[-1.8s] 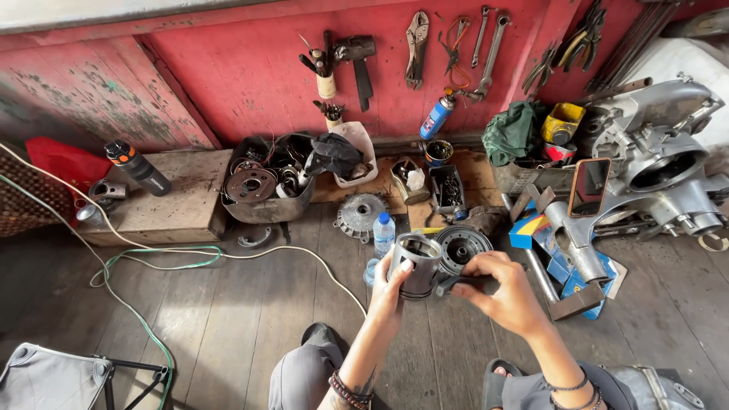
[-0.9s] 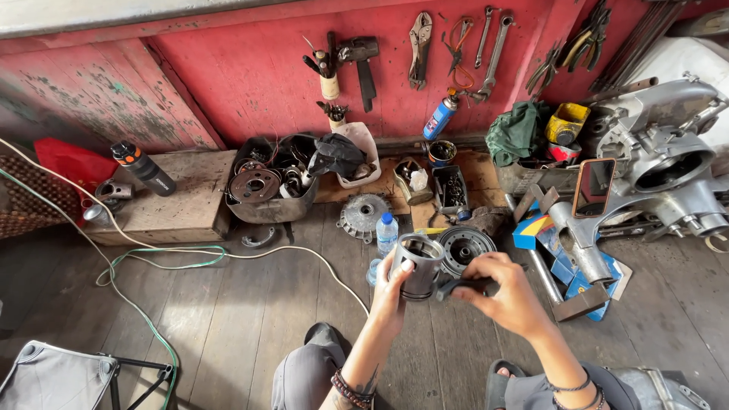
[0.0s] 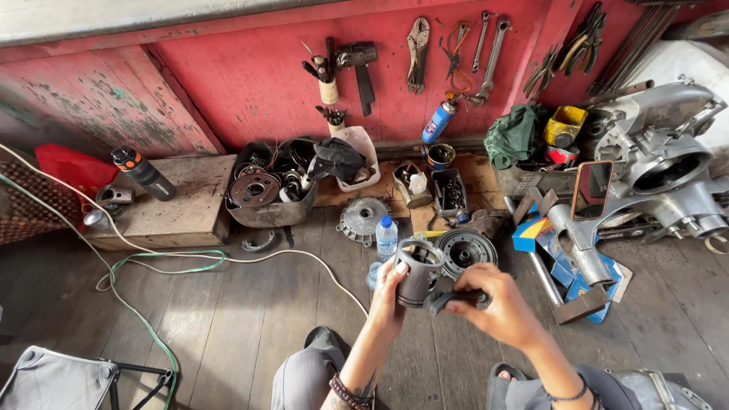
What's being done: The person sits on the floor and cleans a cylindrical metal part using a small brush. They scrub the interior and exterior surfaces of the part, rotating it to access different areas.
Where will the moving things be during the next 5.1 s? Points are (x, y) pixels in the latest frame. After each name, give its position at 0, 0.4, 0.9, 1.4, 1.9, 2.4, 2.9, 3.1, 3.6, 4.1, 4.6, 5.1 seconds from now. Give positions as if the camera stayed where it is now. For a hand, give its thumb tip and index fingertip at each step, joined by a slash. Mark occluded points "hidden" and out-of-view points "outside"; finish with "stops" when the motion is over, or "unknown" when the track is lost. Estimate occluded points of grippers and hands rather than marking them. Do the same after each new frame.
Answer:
small black brush: (460, 298) (469, 291) (471, 292) (464, 298) (472, 287) (472, 288) (465, 300) (474, 288) (475, 285) (476, 293) (474, 294) (469, 301)
left hand: (403, 267)/(404, 253) (397, 264)/(399, 257) (405, 265)/(413, 251) (408, 256)/(418, 252) (410, 259)/(422, 249) (404, 260)/(408, 250) (402, 256)/(407, 249) (406, 259)/(406, 248) (420, 270)/(413, 254) (403, 255)/(428, 253) (405, 255)/(425, 252) (416, 262)/(425, 252)
right hand: (446, 311)/(454, 300) (451, 300)/(465, 295) (452, 297)/(466, 303) (435, 303)/(452, 305) (449, 294)/(463, 300) (451, 290)/(472, 297) (433, 305)/(456, 310) (448, 290)/(462, 289) (450, 283)/(458, 288) (452, 299)/(463, 301) (449, 301)/(460, 304) (443, 311)/(459, 309)

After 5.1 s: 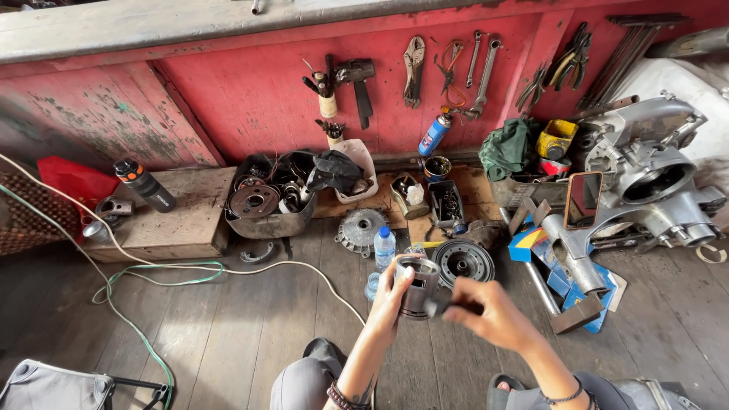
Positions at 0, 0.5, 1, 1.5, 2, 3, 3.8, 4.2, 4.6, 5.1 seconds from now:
small black brush: (465, 307) (468, 304) (462, 312) (465, 308) (463, 310) (468, 297) (454, 308) (450, 312) (462, 301) (458, 310)
left hand: (413, 269)/(422, 260) (415, 271)/(427, 261) (424, 281)/(421, 261) (425, 281)/(421, 260) (424, 279)/(422, 261) (421, 276)/(420, 261) (419, 265)/(404, 250) (414, 270)/(412, 257) (421, 269)/(418, 259) (416, 265)/(422, 259)
right hand: (440, 317)/(456, 316) (445, 311)/(458, 310) (437, 324)/(451, 317) (439, 316)/(452, 316) (435, 319)/(444, 320) (443, 304)/(451, 302) (424, 317)/(438, 314) (422, 321)/(443, 320) (435, 309)/(448, 308) (432, 321)/(446, 315)

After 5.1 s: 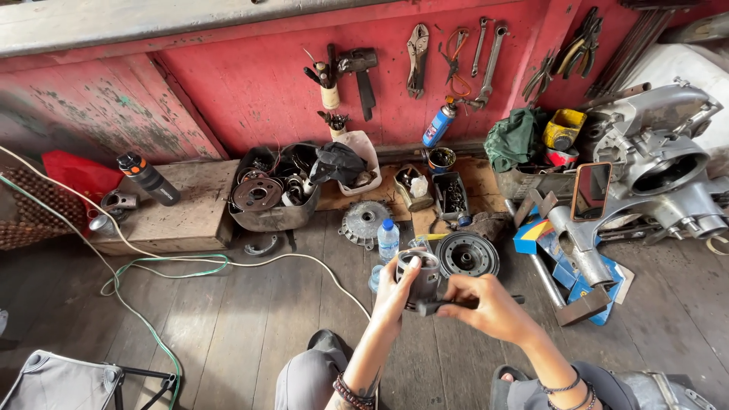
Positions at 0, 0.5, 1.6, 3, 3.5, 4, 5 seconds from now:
small black brush: (462, 303) (471, 295) (465, 297) (466, 291) (466, 282) (463, 287) (461, 288)
right hand: (435, 314)/(450, 308) (444, 304)/(453, 296) (436, 308)/(448, 303) (442, 301)/(451, 290) (445, 290)/(457, 280) (440, 300)/(451, 288) (437, 303)/(451, 290)

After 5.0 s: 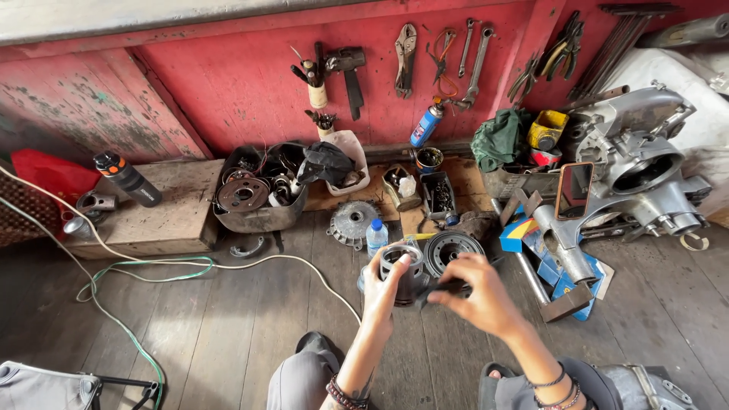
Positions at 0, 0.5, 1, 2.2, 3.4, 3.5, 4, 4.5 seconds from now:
small black brush: (451, 287) (449, 290) (456, 281) (458, 284) (461, 287) (467, 279) (461, 284) (466, 270)
left hand: (406, 258)/(408, 249) (410, 259)/(406, 249) (410, 258)/(406, 244) (412, 254)/(410, 250) (424, 261)/(422, 251) (429, 265)/(423, 251) (424, 262)/(421, 250) (415, 259)/(411, 250)
right hand: (427, 302)/(441, 289) (426, 303)/(439, 289) (433, 291)/(448, 279) (431, 283)/(443, 285) (437, 295)/(448, 285) (446, 286)/(455, 280) (434, 292)/(445, 282) (446, 273)/(459, 268)

